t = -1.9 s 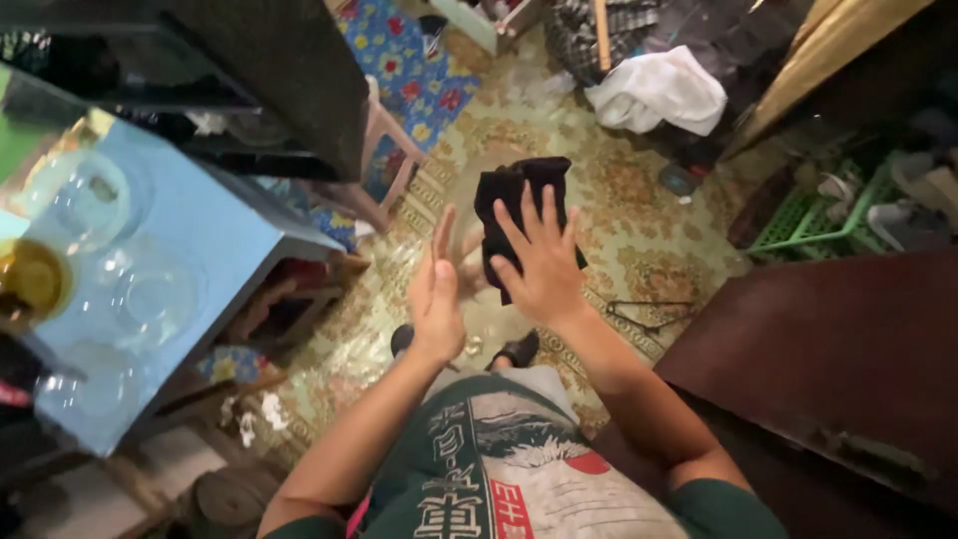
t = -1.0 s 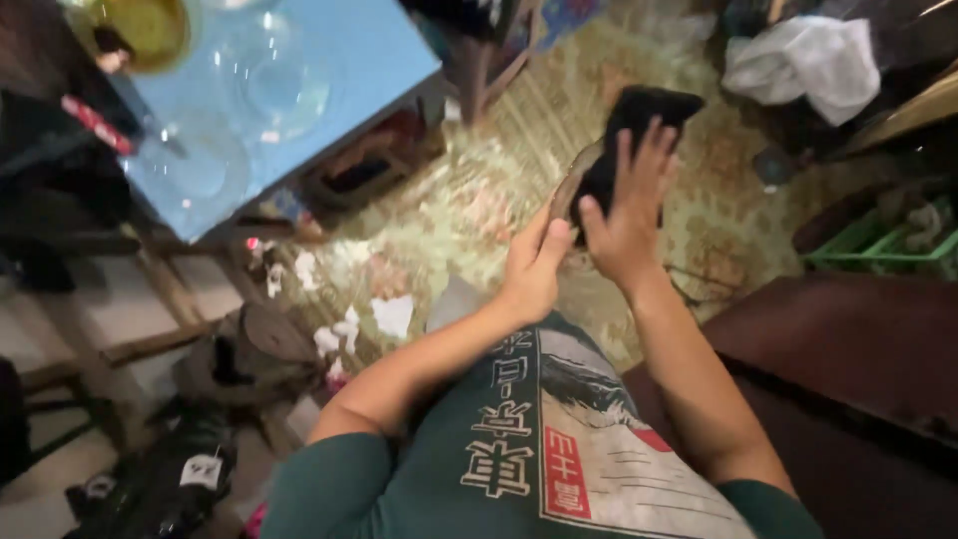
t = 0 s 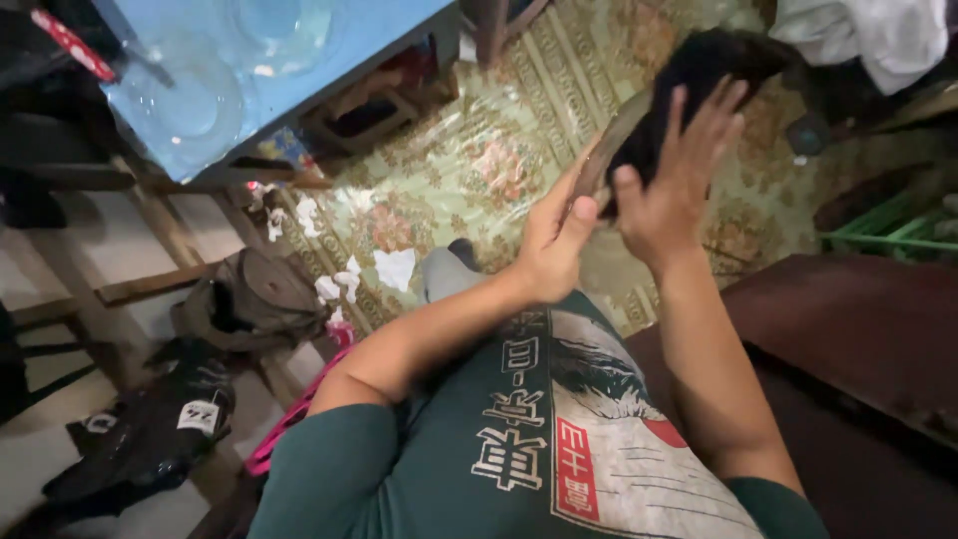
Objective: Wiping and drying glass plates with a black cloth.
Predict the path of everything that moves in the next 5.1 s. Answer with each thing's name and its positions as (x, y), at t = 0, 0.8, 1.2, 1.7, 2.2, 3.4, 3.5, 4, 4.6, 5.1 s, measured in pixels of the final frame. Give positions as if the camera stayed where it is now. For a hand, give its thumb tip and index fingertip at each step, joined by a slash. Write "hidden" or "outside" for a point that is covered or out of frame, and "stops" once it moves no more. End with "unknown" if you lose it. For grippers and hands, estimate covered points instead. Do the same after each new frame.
large clear glass plate: (647, 183) (674, 140) (602, 165) (577, 172) (685, 181) (684, 187) (652, 166) (580, 190) (632, 189) (734, 185)
black cloth: (689, 108) (619, 149) (624, 151) (618, 137) (733, 111) (726, 104) (666, 140) (633, 127) (681, 139) (783, 130)
left hand: (590, 203)/(599, 135) (594, 170)/(598, 91) (530, 200)/(542, 123) (495, 204)/(515, 138) (598, 186)/(620, 121) (588, 221)/(603, 111) (551, 208)/(563, 97) (475, 214)/(514, 113) (540, 190)/(572, 120) (662, 173)/(686, 100)
right hand: (610, 178)/(671, 95) (586, 211)/(625, 138) (567, 201)/(624, 133) (556, 180)/(615, 115) (635, 157)/(716, 84) (630, 158)/(730, 73) (600, 187)/(670, 114) (547, 177)/(628, 91) (598, 175)/(681, 100) (679, 174)/(791, 92)

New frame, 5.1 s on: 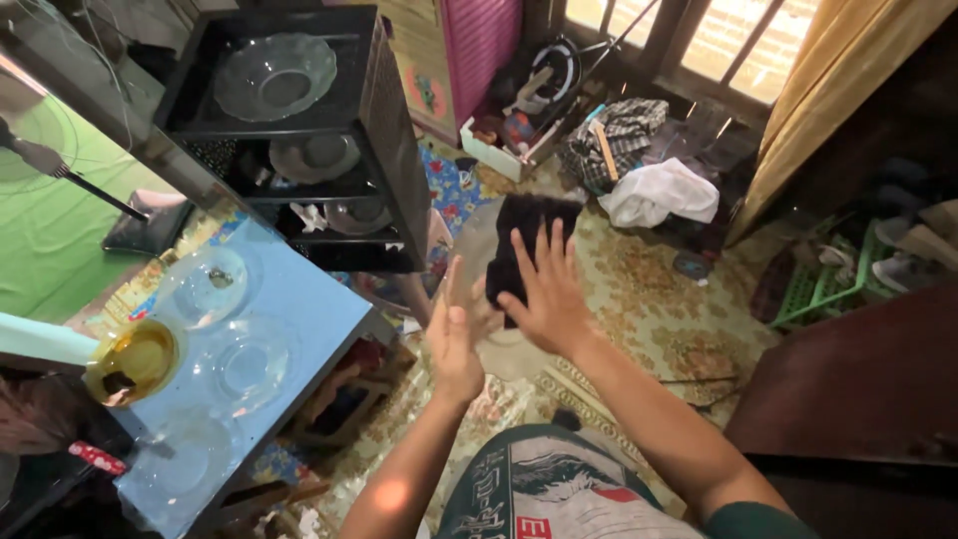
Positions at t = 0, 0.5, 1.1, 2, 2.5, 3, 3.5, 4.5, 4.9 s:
large clear glass plate: (509, 292) (498, 302) (451, 370) (517, 339) (565, 314) (506, 316) (433, 343) (426, 320) (443, 308)
black cloth: (528, 252) (509, 247) (477, 316) (468, 316) (550, 293) (496, 301) (423, 332) (418, 309) (436, 294)
left hand: (455, 307)/(458, 265) (444, 330)/(443, 278) (390, 393)/(397, 337) (450, 348)/(467, 324) (479, 302)/(496, 274) (423, 323)/(441, 286) (357, 374)/(374, 331) (347, 347)/(367, 314) (374, 326)/(388, 291)
right hand: (495, 302)/(515, 234) (479, 299)/(490, 236) (442, 365)/(459, 299) (470, 372)/(463, 314) outside/(603, 530) outside (474, 435)/(481, 444) (621, 282)/(625, 266) (648, 355)/(649, 347)

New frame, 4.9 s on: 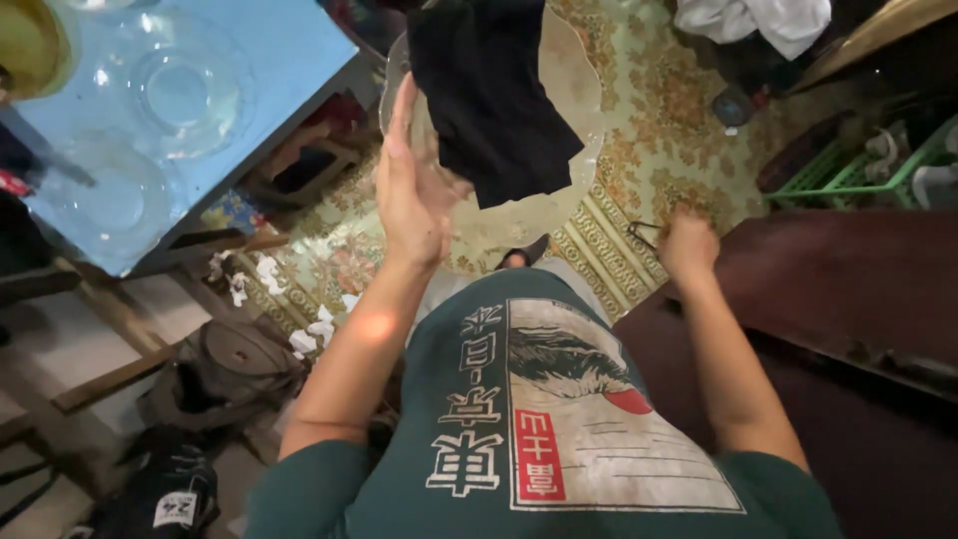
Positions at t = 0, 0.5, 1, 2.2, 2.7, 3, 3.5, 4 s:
large clear glass plate: (494, 127) (517, 150) (451, 181) (631, 155) (669, 143) (618, 215) (513, 264) (489, 268)
black cloth: (489, 102) (493, 92) (453, 118) (606, 126) (637, 119) (633, 99) (520, 160) (476, 181)
left hand: (388, 130)/(411, 71) (411, 168)/(435, 106) (370, 218)/(384, 146) (539, 199)/(542, 88) (583, 182)/(583, 79) (539, 219)/(554, 137) (434, 269)/(458, 197) (410, 282)/(433, 203)
right hand: (670, 232)/(673, 222) (459, 204)/(463, 114) (415, 224)/(424, 131) (572, 196)/(607, 118) (599, 184)/(641, 101) (555, 170)/(608, 78) (474, 225)/(501, 148) (425, 257)/(436, 180)

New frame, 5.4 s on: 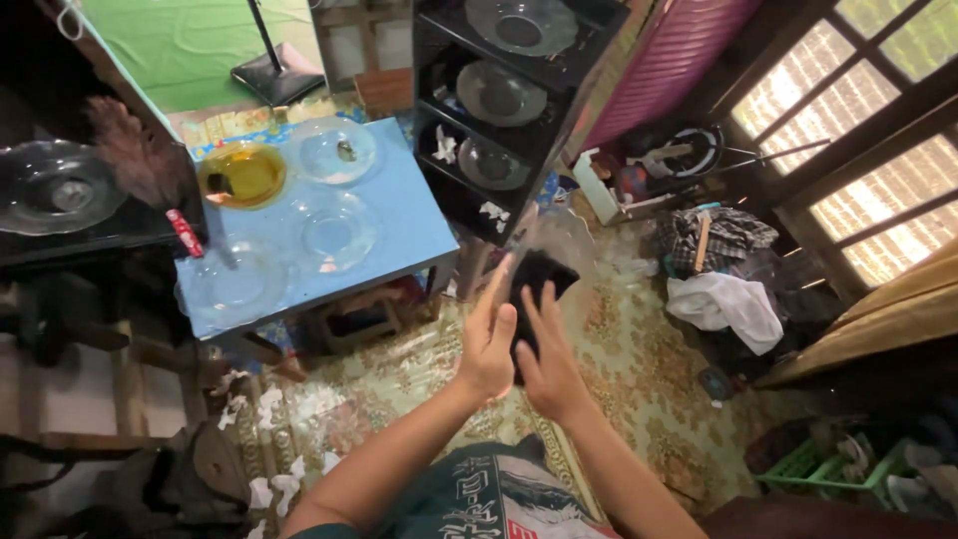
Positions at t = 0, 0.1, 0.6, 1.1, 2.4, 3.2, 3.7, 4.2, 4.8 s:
large clear glass plate: (548, 292) (548, 320) (523, 335) (585, 327) (546, 340) (596, 305) (651, 295) (621, 289) (549, 335)
black cloth: (537, 299) (531, 298) (512, 309) (561, 308) (581, 299) (566, 298) (620, 290) (596, 295) (529, 320)
left hand: (510, 303)/(508, 259) (512, 324)/(512, 280) (482, 324)/(492, 287) (538, 311)/(546, 279) (503, 321)/(516, 294) (549, 289)/(562, 267) (609, 279)/(615, 254) (575, 276)/(582, 244) (506, 328)/(518, 308)
right hand: (521, 343)/(535, 288) (508, 350)/(522, 295) (484, 361)/(509, 305) (527, 352)/(556, 303) (539, 326)/(579, 286) (541, 334)/(563, 289) (587, 324)/(622, 280) (577, 325)/(600, 285) (496, 365)/(522, 317)

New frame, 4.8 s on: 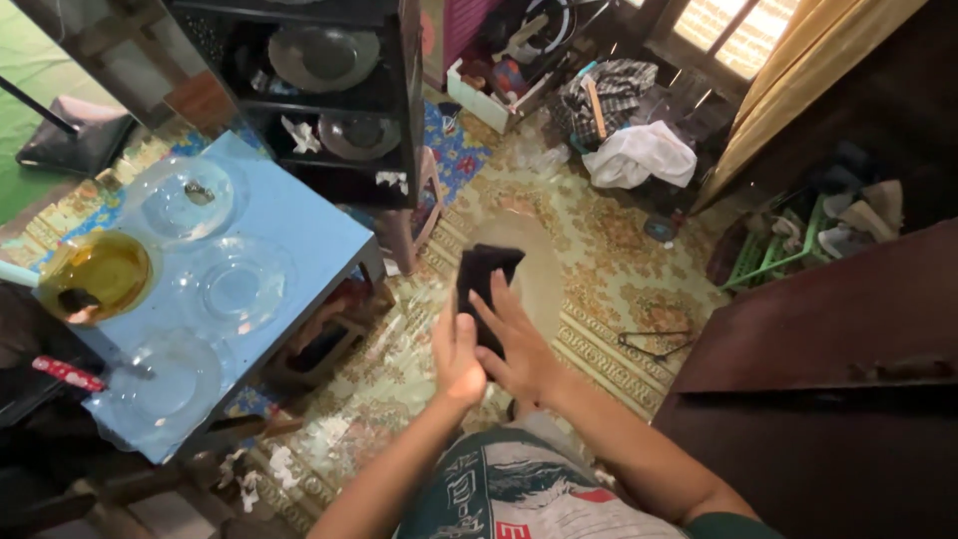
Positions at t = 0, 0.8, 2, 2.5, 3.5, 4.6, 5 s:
large clear glass plate: (509, 296) (536, 272) (531, 248) (488, 291) (520, 309) (675, 163) (618, 145)
black cloth: (484, 292) (552, 240) (516, 254) (482, 286) (595, 311) (684, 164) (623, 182)
left hand: (467, 313)/(468, 284) (498, 292)/(483, 248) (500, 271)/(479, 227) (451, 310)/(434, 263) (448, 304)/(386, 225) (645, 195)/(652, 208) (602, 184)/(600, 149)
right hand: (475, 350)/(476, 292) (521, 278)/(545, 225) (519, 300)/(518, 247) (474, 336)/(483, 276) (594, 332)/(589, 309) (666, 212)/(673, 164) (632, 191)/(637, 143)

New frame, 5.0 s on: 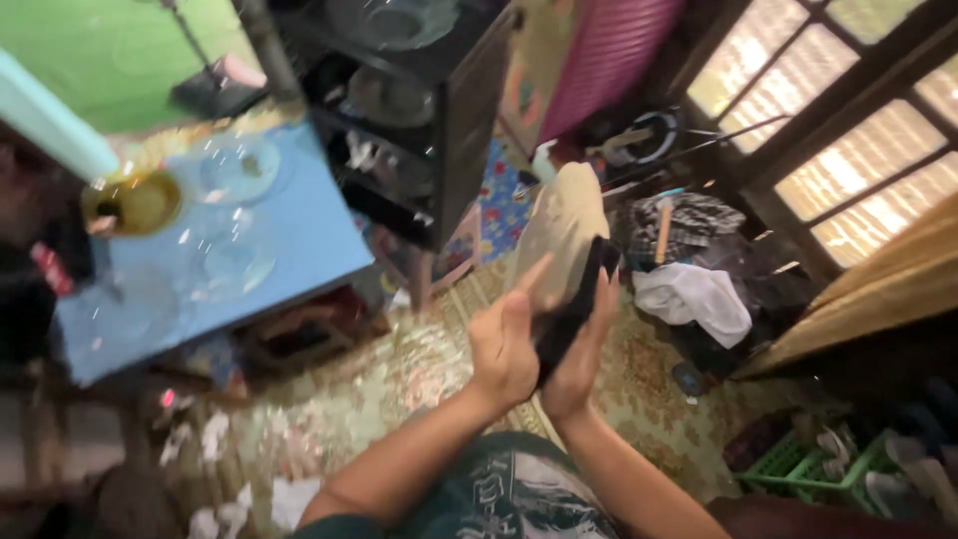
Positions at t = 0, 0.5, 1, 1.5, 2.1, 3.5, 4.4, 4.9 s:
large clear glass plate: (557, 262) (368, 294) (216, 333) (216, 361) (331, 379) (368, 385) (387, 409) (388, 442)
black cloth: (573, 307) (445, 312) (306, 313) (342, 304) (425, 353) (422, 423) (416, 354) (391, 378)
left hand: (518, 294)/(542, 260) (348, 329)/(380, 321) (221, 377)/(229, 344) (253, 398)/(237, 362) (360, 428)/(337, 378) (246, 417)/(235, 341) (320, 443)/(356, 372) (311, 472)/(357, 392)
right hand: (577, 320)/(604, 273) (429, 319)/(460, 275) (309, 384)/(312, 309) (364, 350)/(360, 324) (427, 398)/(425, 362) (430, 414)/(432, 396) (379, 389)/(404, 334) (354, 436)/(372, 381)

